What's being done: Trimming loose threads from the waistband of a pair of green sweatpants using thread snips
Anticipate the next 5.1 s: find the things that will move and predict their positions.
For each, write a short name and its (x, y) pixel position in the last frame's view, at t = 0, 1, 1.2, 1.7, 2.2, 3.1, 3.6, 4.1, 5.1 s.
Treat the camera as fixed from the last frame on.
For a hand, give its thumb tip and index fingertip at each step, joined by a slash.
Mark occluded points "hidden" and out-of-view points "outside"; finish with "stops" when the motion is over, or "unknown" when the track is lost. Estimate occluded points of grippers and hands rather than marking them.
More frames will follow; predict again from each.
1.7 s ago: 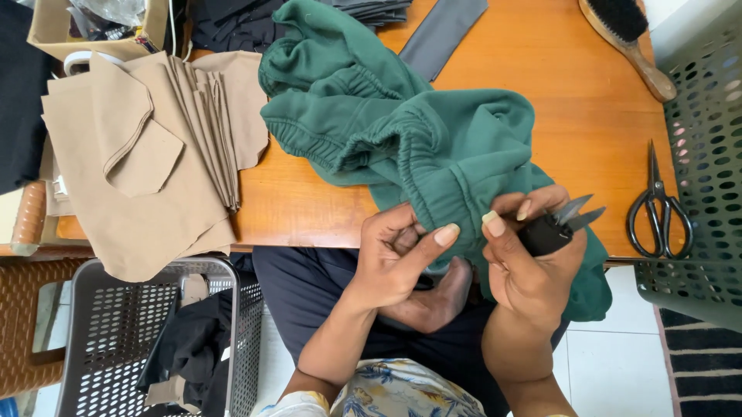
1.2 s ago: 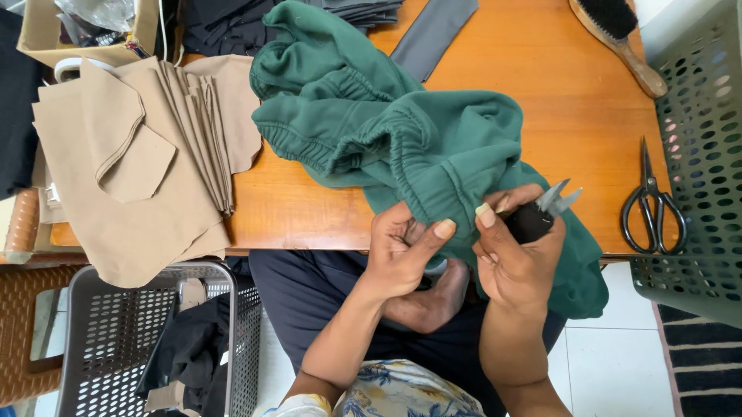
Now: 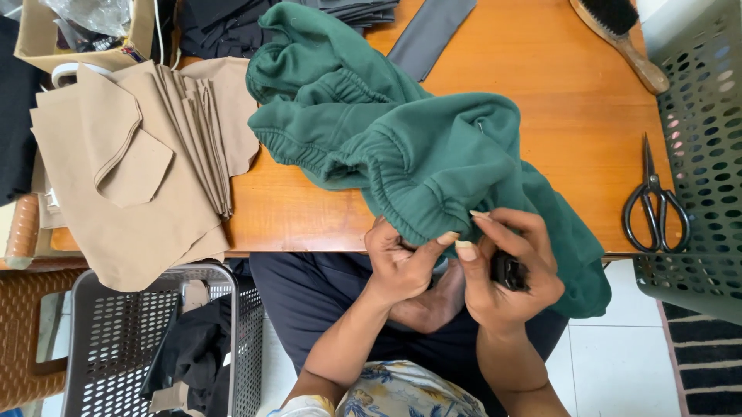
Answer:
black thread snips: (509, 271) (527, 264) (513, 252) (483, 246) (478, 237) (484, 242) (482, 273) (498, 263) (522, 242)
left hand: (444, 230)/(435, 236) (438, 225)/(428, 239) (436, 223)/(427, 238) (444, 225)/(418, 258) (438, 221)/(434, 232) (431, 221)/(424, 238) (436, 224)/(429, 229) (437, 222)/(429, 225) (440, 219)/(420, 237)
right hand: (465, 233)/(480, 218) (503, 223)/(492, 224) (522, 259)/(501, 207) (481, 251)/(488, 229) (480, 236)/(482, 220) (490, 249)/(492, 226) (462, 228)/(469, 224) (483, 216)/(482, 226) (486, 218)/(482, 226)

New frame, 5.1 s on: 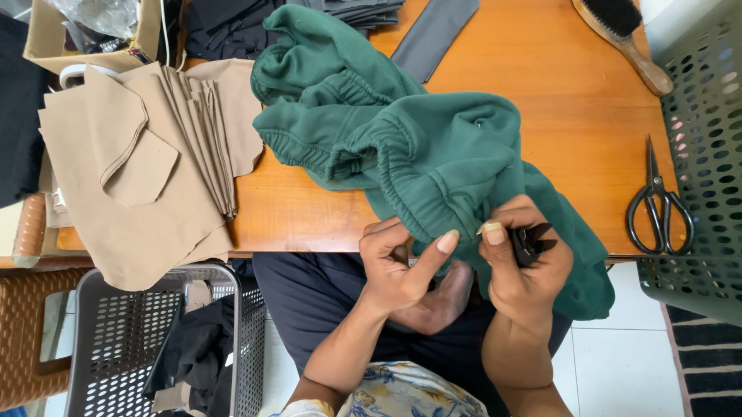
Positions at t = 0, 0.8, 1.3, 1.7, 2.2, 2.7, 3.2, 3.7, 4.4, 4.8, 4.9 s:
black thread snips: (527, 244) (484, 255) (485, 254) (485, 253) (481, 249) (482, 249) (480, 260) (503, 279) (491, 294) (520, 274) (526, 270)
left hand: (445, 221)/(425, 239) (454, 234)/(436, 264) (455, 238)/(440, 266) (450, 243)/(446, 254) (448, 243)/(449, 247) (447, 239)/(446, 246) (443, 239)/(444, 244) (440, 237)/(441, 246) (447, 236)/(448, 242) (456, 232)/(451, 236) (460, 231)/(454, 235)
right hand: (492, 221)/(487, 228) (481, 262)/(494, 245) (481, 263)/(495, 247) (486, 249)/(490, 238) (480, 246)/(485, 238) (478, 250)/(487, 236) (478, 264)/(492, 245) (500, 285)/(516, 256) (482, 243)/(482, 249) (488, 233)/(489, 249) (490, 233)/(488, 249)

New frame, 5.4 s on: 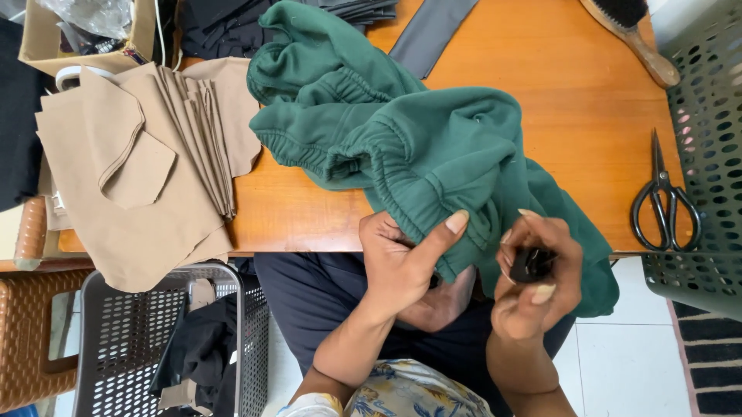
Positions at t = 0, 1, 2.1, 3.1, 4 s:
black thread snips: (530, 264) (490, 256) (488, 254) (512, 278) (516, 277)
left hand: (459, 218)/(444, 240) (469, 225)/(418, 276) (470, 223)/(418, 272) (460, 226)/(425, 247) (444, 219)/(434, 210)
right hand: (536, 283)/(526, 219) (491, 260)/(499, 245) (488, 255)/(498, 243) (474, 247)/(494, 235) (495, 234)/(490, 240)

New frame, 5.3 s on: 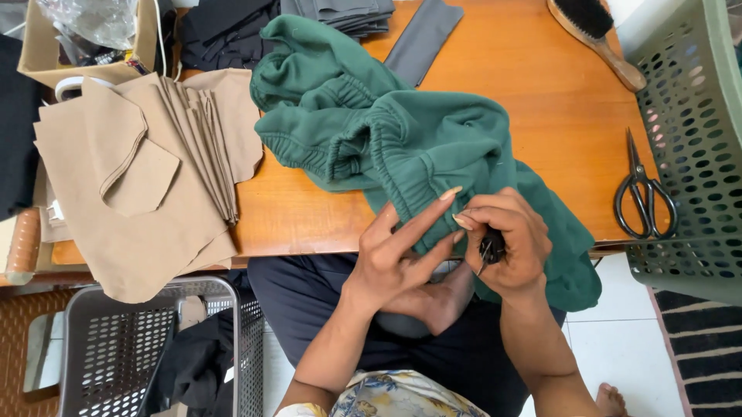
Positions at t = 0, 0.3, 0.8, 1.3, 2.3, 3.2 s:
black thread snips: (492, 246) (509, 240) (528, 261) (504, 241) (500, 236) (519, 241)
left hand: (460, 231)/(455, 199) (455, 221)/(460, 207) (479, 223)/(464, 214) (481, 224)/(476, 206) (481, 231)/(480, 210) (482, 220)/(470, 211)
right hand: (460, 203)/(467, 206) (471, 205)/(479, 212) (514, 264)/(510, 229) (503, 247)/(507, 229) (500, 245)/(507, 225) (524, 243)/(525, 225)

